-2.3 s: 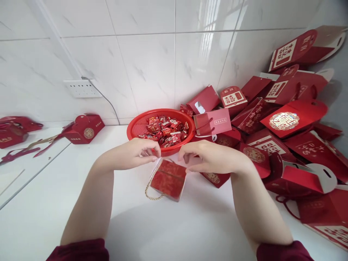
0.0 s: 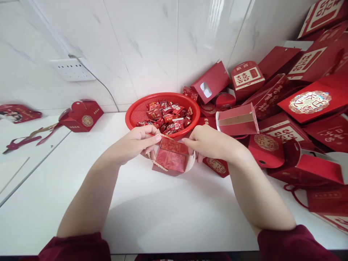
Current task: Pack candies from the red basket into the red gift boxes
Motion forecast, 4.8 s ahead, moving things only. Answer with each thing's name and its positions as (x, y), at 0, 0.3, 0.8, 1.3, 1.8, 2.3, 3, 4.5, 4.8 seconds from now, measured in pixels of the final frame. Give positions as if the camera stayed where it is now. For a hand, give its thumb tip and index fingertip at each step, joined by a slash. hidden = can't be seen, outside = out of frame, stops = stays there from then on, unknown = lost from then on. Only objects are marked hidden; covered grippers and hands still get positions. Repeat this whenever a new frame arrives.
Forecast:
red patterned gift box with gold rope handle: (172, 156) (169, 159) (178, 175) (171, 165) (173, 168) (172, 167) stops
left hand: (163, 138)/(158, 143) (159, 141)/(155, 150) (167, 171)/(164, 159) (159, 146)/(166, 149) (166, 146)/(173, 145) (176, 184)/(172, 146) (171, 186)/(172, 149) (168, 184)/(157, 149) (170, 190)/(159, 144)
right hand: (184, 142)/(195, 154) (183, 152)/(196, 161) (188, 159)/(202, 167) (189, 157)/(192, 159) (184, 179)/(172, 162) (177, 190)/(172, 158) (183, 178)/(183, 175) (178, 173)/(181, 148) (177, 187)/(183, 144)

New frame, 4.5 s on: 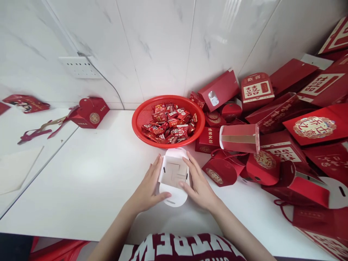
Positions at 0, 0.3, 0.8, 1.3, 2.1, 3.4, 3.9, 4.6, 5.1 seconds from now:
red patterned gift box with gold rope handle: (175, 175) (175, 174) (171, 167) (170, 166) (170, 166) (170, 166) (171, 166) stops
small red wrapped candy: hidden hidden hidden hidden hidden hidden hidden (141, 104) (176, 168)
left hand: (171, 192)/(162, 159) (172, 196)/(164, 153) (172, 178)/(166, 152) (147, 125)/(147, 127) (163, 126)/(164, 114) (160, 140)/(163, 136) (168, 125)/(164, 126) (149, 104)/(146, 100) (167, 156)/(180, 146)
right hand: (180, 183)/(184, 159) (178, 195)/(186, 155) (173, 184)/(187, 149) (174, 184)/(185, 149) (175, 184)/(183, 149) stops

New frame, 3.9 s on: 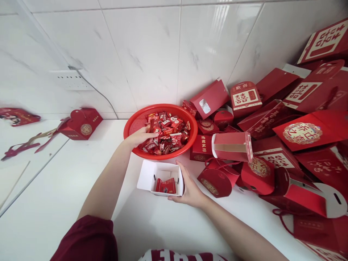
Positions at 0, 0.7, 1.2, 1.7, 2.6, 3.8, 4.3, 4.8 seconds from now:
red patterned gift box with gold rope handle: (165, 180) (165, 181) (166, 182) (163, 185) (163, 184) (163, 186) (162, 191) (162, 195)
small red wrapped candy: hidden (134, 115) (171, 180) stops
left hand: (161, 136)/(158, 137) (140, 116)/(138, 112) (159, 171)/(172, 159) (162, 146)/(167, 139) (165, 137)/(169, 130) (137, 173)/(139, 169) (156, 186)/(158, 175) (155, 185)/(156, 173)
right hand: (169, 201)/(178, 161) (169, 201)/(178, 162) (168, 201)/(176, 162) (168, 207)/(175, 165) (168, 208)/(175, 164) (171, 207)/(179, 170) (169, 213)/(178, 190) (168, 224)/(189, 189)

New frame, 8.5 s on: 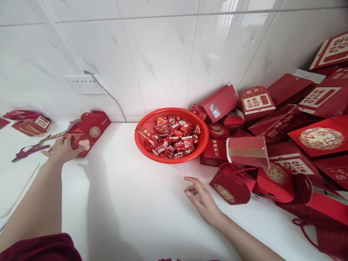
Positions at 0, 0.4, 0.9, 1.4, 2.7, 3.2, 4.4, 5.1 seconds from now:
plain pinkish-red gift box with dark cord handles: (247, 152) (247, 152) (245, 148) (194, 181) (190, 191) (190, 194) (181, 190) (182, 197)
left hand: (90, 142)/(74, 134) (143, 169)/(147, 162) (183, 200)/(190, 183) (178, 193)/(183, 183) (177, 201)/(193, 193) (177, 208)/(185, 198) (171, 196)/(176, 176) (183, 223)/(179, 176)
right hand: (189, 193)/(185, 180) (226, 194)/(219, 184) (262, 169)/(261, 152) (245, 201)/(225, 173) (203, 196)/(199, 184) (206, 192)/(203, 182) (197, 196)/(191, 193) (191, 222)/(192, 173)

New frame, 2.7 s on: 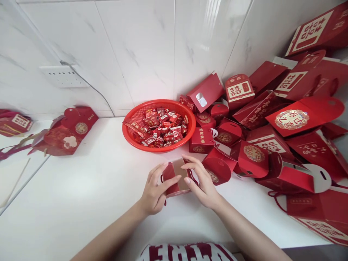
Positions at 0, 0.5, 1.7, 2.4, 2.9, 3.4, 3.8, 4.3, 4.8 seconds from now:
plain pinkish-red gift box with dark cord handles: (177, 178) (176, 179) (168, 176) (170, 183) (168, 173) (165, 174) stops
square red candy packet with white print: hidden hidden hidden hidden hidden hidden hidden (165, 136) (163, 127)
left hand: (164, 187)/(178, 177) (164, 192)/(171, 183) (157, 182)/(162, 164) (169, 206)/(165, 164) (168, 189)/(158, 155) (164, 192)/(155, 155) stops
right hand: (186, 178)/(183, 169) (189, 175)/(186, 167) (182, 180)/(177, 179) (177, 204)/(178, 160) (172, 187)/(173, 158) (168, 131)/(171, 128) (169, 140)/(166, 133) (165, 143)/(164, 133) (166, 126)/(165, 122)

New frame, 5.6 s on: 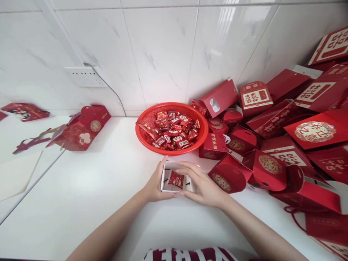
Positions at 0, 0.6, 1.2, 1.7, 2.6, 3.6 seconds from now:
red and white candy packet: hidden hidden hidden hidden (184, 120) (189, 152)
left hand: (177, 197)/(167, 157) (159, 187)/(161, 156) (186, 118)/(184, 111) (178, 118)/(173, 118) (180, 120)/(179, 119) (182, 147)/(181, 142)
right hand: (180, 195)/(175, 173) (185, 198)/(184, 169) (184, 205)/(181, 171) stops

